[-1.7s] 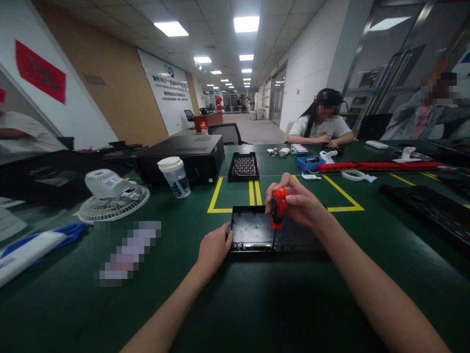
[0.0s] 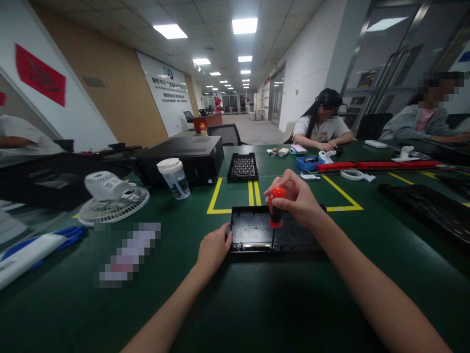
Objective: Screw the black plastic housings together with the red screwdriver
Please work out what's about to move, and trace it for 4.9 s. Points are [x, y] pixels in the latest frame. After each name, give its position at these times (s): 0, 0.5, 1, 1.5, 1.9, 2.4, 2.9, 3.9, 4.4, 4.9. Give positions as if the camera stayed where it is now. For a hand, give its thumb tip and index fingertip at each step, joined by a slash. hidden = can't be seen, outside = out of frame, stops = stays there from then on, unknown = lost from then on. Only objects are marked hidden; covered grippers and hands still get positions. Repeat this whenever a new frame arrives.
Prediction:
right hand: [274, 203]/[283, 189] [268, 210]/[275, 179] [265, 209]/[268, 185] [266, 207]/[271, 192] [287, 195]/[272, 192] [284, 187]/[268, 189] [281, 192]/[269, 190] [280, 194]/[278, 190] [275, 196]/[283, 192] [273, 195]/[287, 193]

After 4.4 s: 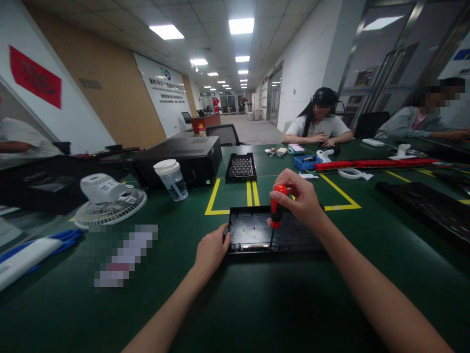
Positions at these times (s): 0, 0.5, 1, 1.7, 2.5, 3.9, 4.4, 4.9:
right hand: [271, 196]/[279, 193] [269, 196]/[282, 194] [268, 196]/[281, 193] [270, 192]/[272, 189] [282, 184]/[275, 199] [286, 188]/[273, 196] [288, 193]/[275, 196] [286, 196]/[268, 198]

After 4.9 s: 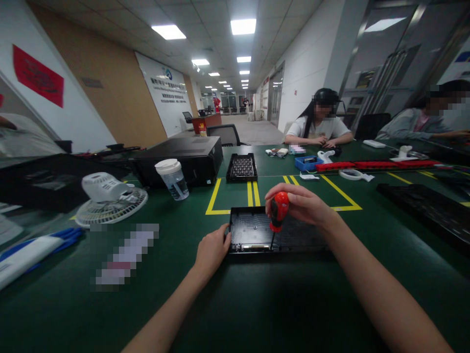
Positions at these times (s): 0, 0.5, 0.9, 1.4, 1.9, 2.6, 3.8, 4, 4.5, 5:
right hand: [288, 197]/[270, 198] [289, 199]/[274, 199] [290, 201]/[278, 198] [288, 201]/[283, 196] [284, 199]/[289, 194] [278, 200]/[290, 195] [271, 192]/[289, 194] [272, 190]/[290, 194] [273, 189]/[286, 190] [274, 192]/[263, 186]

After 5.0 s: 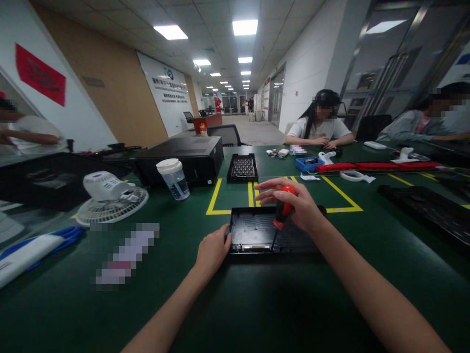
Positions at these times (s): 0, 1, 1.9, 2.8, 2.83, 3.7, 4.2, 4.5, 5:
right hand: [275, 193]/[265, 187] [287, 187]/[282, 203] [287, 189]/[282, 193] [286, 190]/[287, 190] [286, 191]/[287, 190] [283, 194]/[289, 191] [281, 194]/[288, 191] [277, 194]/[289, 193] [277, 192]/[291, 193]

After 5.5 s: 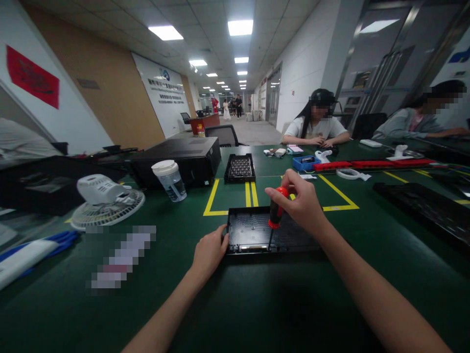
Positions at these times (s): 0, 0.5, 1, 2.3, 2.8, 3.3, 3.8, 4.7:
right hand: [270, 192]/[286, 194] [268, 192]/[286, 195] [264, 193]/[284, 197] [278, 190]/[270, 199] [273, 188]/[266, 196] [281, 186]/[267, 190] [282, 187]/[271, 192] [278, 188]/[271, 193]

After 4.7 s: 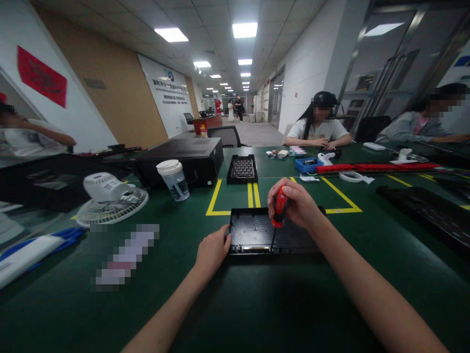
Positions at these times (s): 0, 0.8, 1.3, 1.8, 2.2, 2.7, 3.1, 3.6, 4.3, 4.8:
right hand: [283, 189]/[277, 194] [278, 194]/[277, 195] [276, 192]/[280, 193] [276, 193]/[281, 193] [275, 192]/[282, 194] [272, 192]/[283, 195] [272, 192]/[284, 195] [269, 194]/[286, 197] [274, 190]/[287, 198] [289, 187]/[283, 198]

